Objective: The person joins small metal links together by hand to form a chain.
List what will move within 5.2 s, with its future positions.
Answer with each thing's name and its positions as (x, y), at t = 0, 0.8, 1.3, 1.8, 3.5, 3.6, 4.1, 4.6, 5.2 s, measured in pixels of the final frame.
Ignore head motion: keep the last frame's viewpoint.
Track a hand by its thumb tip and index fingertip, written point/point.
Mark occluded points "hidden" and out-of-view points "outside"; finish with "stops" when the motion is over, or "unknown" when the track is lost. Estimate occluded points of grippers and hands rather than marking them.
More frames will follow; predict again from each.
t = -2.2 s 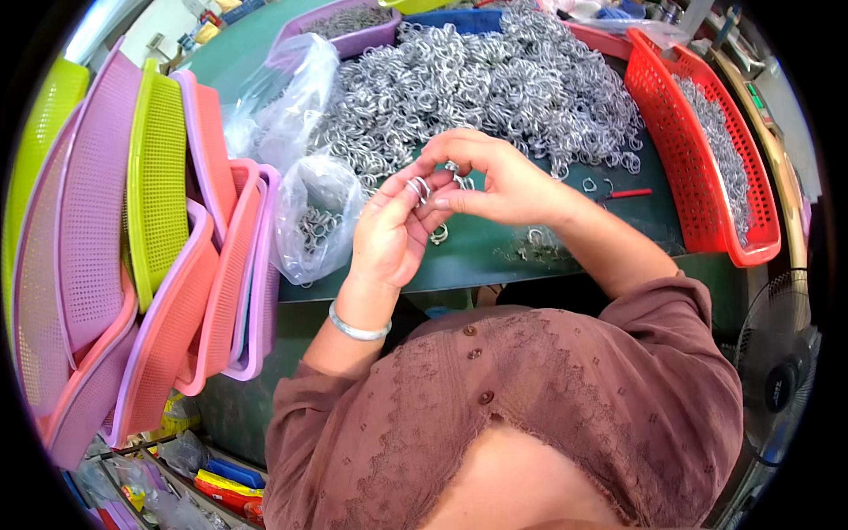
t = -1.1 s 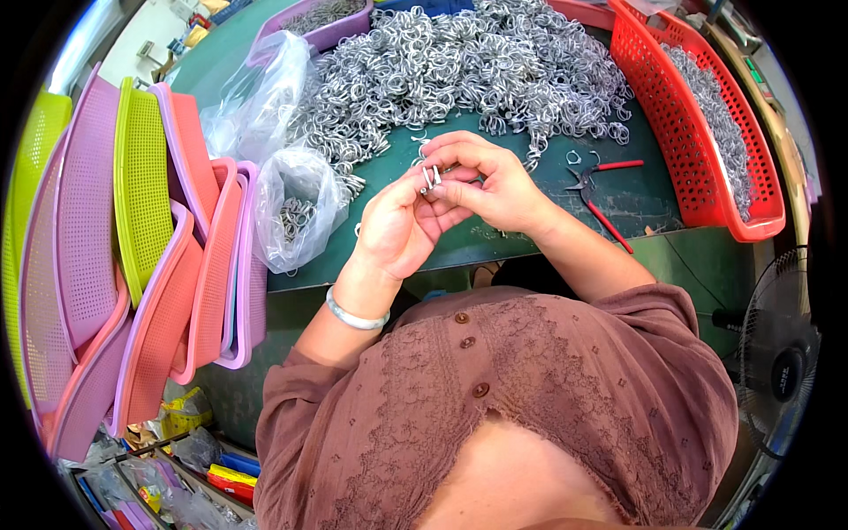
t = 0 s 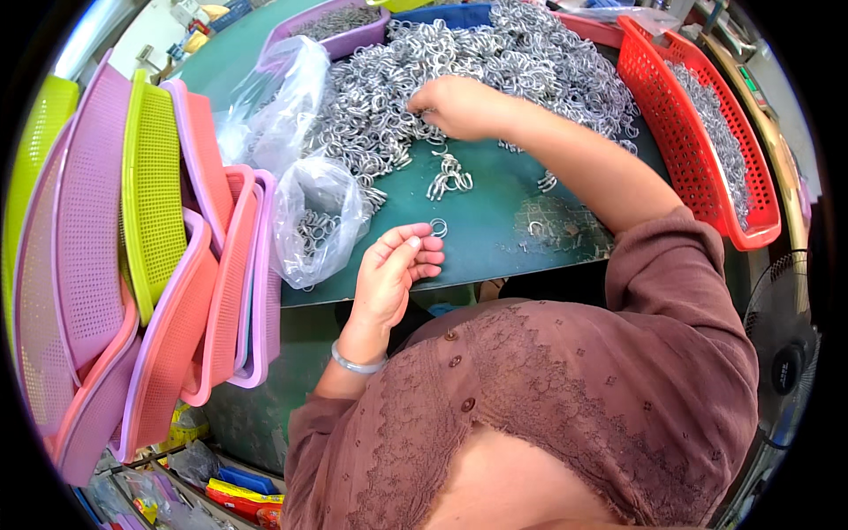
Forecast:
tangled cluster of metal links: (449, 175) (464, 179) (452, 187) (463, 199) (466, 204) (465, 205) (465, 206) (470, 207) (473, 212)
left hand: (412, 237)/(428, 228) (450, 194)/(455, 173) (432, 182)/(437, 168) (454, 204)/(457, 185) (466, 220)/(461, 193) (465, 219)/(460, 192) (466, 222)/(460, 191) (456, 205)/(461, 187) (444, 195)/(469, 195)
right hand: (429, 120)/(414, 113) (471, 150)/(459, 137) (468, 208)/(444, 172) (475, 187)/(460, 158) (490, 196)/(488, 189) (490, 196)/(487, 188) (493, 200)/(491, 193) (497, 192)/(493, 184) (492, 191)/(479, 178)

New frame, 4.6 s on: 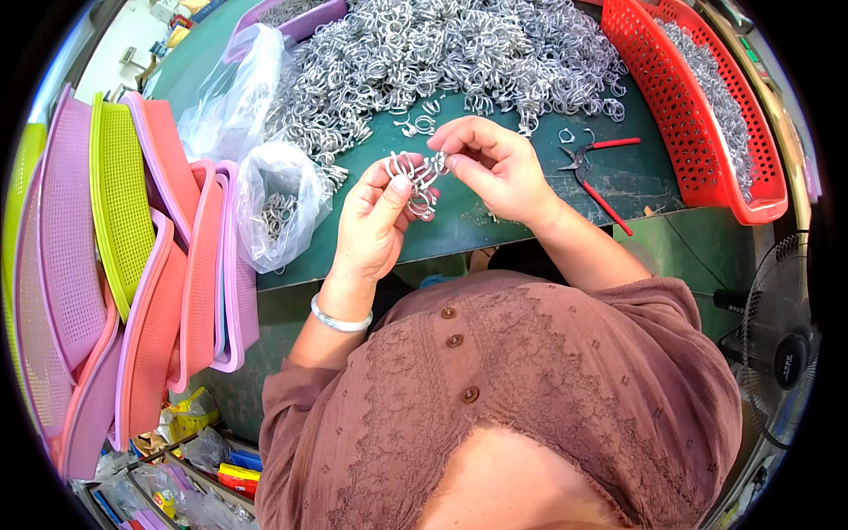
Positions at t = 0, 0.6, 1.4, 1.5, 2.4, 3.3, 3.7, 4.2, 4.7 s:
tangled cluster of metal links: (416, 180) (423, 184) (423, 183) (424, 183) (427, 183) (429, 184) (437, 181) (443, 170) (435, 183)
left hand: (407, 179)/(414, 159) (396, 169)/(426, 166) (402, 175)/(428, 165) (406, 176)/(427, 163) (423, 188)/(421, 151) (415, 185)/(426, 158) (429, 203)/(416, 152) (440, 204)/(433, 168) (428, 194)/(421, 174)
right hand: (453, 161)/(447, 153) (450, 160)/(434, 147) (441, 173)/(431, 160) (442, 172)/(432, 157) (442, 183)/(433, 163) (451, 165)/(432, 156) (444, 183)/(429, 152) (448, 173)/(447, 158) (446, 183)/(437, 168)

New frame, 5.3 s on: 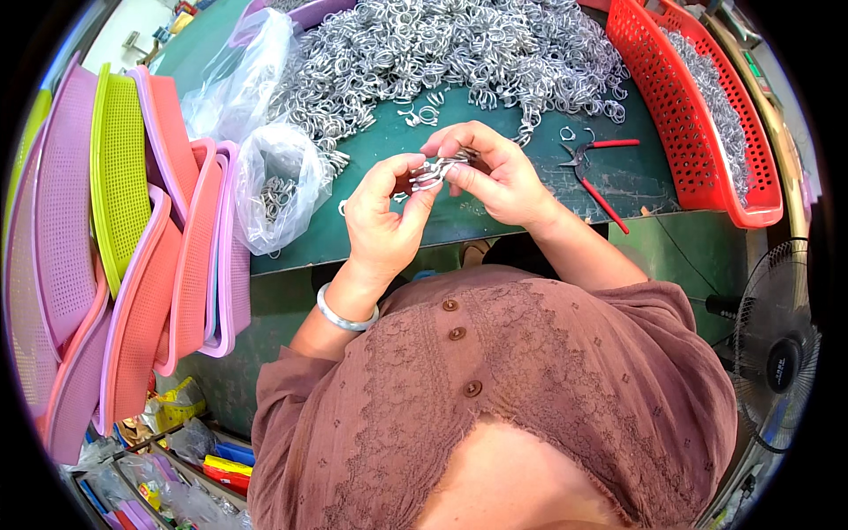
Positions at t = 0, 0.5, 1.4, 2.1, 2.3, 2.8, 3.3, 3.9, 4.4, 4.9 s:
tangled cluster of metal links: (435, 171) (432, 171) (478, 135) hidden hidden hidden hidden hidden hidden hidden
small bunch of metal links: (423, 117) (423, 117) (423, 117) (423, 117) (417, 114) (442, 140) (433, 146) (423, 150) stops
left hand: (430, 185)/(419, 158) (432, 183)/(414, 151) (422, 192)/(413, 170) (412, 196)/(408, 184) (402, 204)/(399, 191) (426, 177)/(409, 138) (423, 160)/(418, 136) (416, 162)/(407, 139) (424, 151)/(424, 129) (421, 147)/(424, 133)
right hand: (450, 168)/(443, 156) (445, 161)/(433, 160) (501, 127)/(496, 123) (475, 108)/(467, 90) (435, 116)/(430, 103) (457, 127)/(439, 131) (452, 135)/(428, 139) (448, 136)/(442, 150) (437, 150)/(435, 172) (438, 151)/(441, 182)

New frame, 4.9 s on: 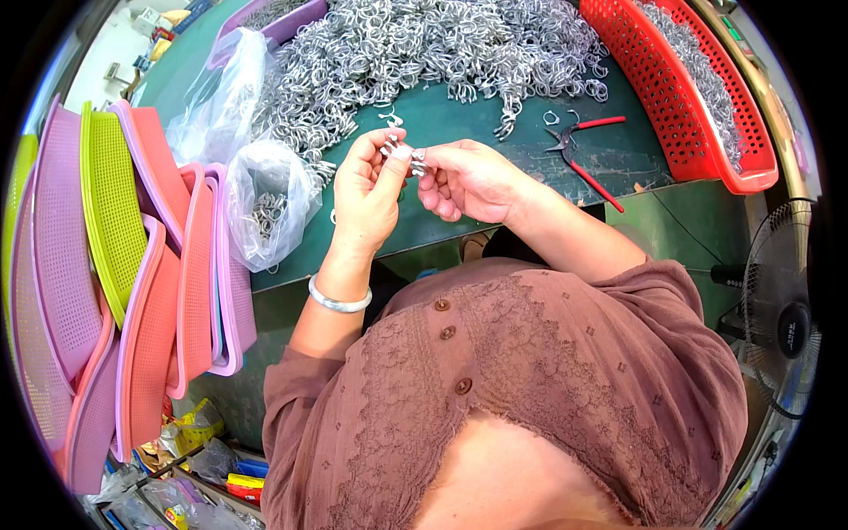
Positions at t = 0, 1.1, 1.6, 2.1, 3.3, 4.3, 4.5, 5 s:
left hand: (403, 149)/(404, 134) (406, 155)/(396, 128) (411, 160)/(390, 127) (414, 165)/(400, 131) (391, 139)/(387, 129) (431, 152)/(418, 114) (428, 153)/(412, 116) (427, 164)/(422, 129)
right hand: (420, 151)/(427, 181) (421, 151)/(427, 181) (429, 148)/(429, 174) (446, 137)/(430, 153) (500, 131)/(497, 103) (455, 126)/(434, 103) (468, 137)/(451, 114) (474, 124)/(455, 115)

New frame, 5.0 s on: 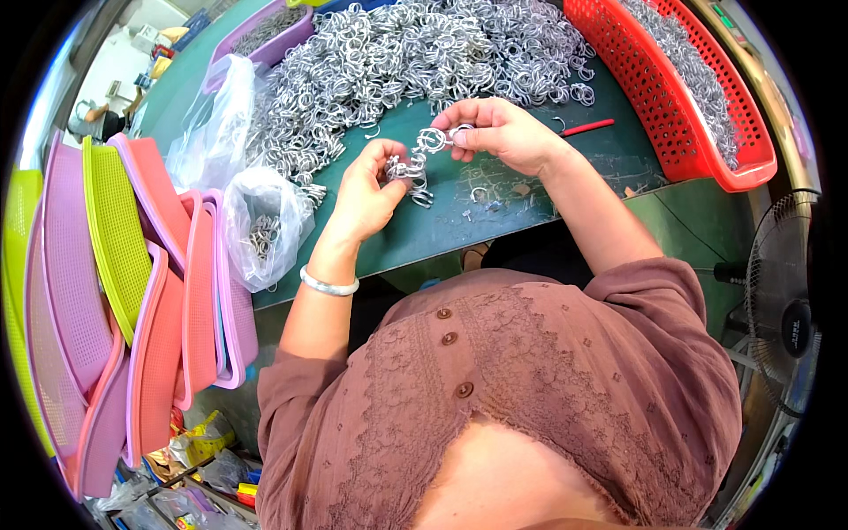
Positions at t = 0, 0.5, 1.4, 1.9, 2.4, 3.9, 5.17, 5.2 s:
left hand: (413, 182)/(407, 148) (412, 153)/(414, 133) (412, 155)/(422, 143) (404, 158)/(415, 145) (419, 163)/(417, 141) (414, 156)/(420, 162) (405, 164)/(413, 150) (404, 163)/(412, 150)
right hand: (454, 140)/(436, 133) (444, 142)/(431, 135) (446, 144)/(441, 139) (452, 129)/(440, 130) (445, 138)/(429, 132) (446, 150)/(433, 126) (432, 166)/(421, 142) (431, 167)/(421, 143)

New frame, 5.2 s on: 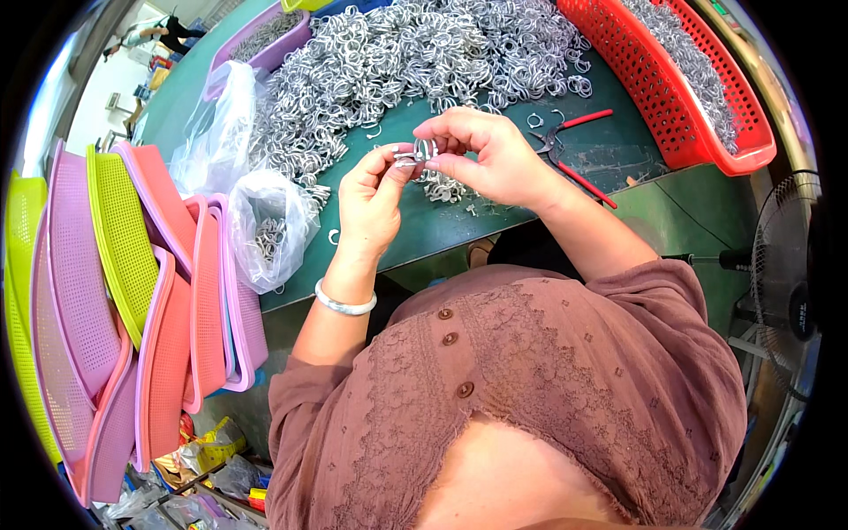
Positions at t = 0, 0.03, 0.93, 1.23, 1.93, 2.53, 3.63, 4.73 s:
clump of metal links: (444, 187) (444, 187) (444, 187) (444, 187) (444, 187) (443, 181) (428, 145) (426, 144)
left hand: (407, 161)/(414, 147) (406, 161)/(413, 147) (389, 159)/(401, 152) (391, 163)/(397, 150) (410, 166)/(400, 161) (430, 180)/(433, 157) (429, 167)/(425, 140) (421, 158)/(405, 158)
right hand: (434, 161)/(421, 138) (432, 163)/(421, 140) (421, 168)/(413, 146) (426, 167)/(417, 146) (434, 165)/(422, 152) (656, 26)/(669, 4) (443, 126)/(431, 114) (444, 149)/(434, 127)

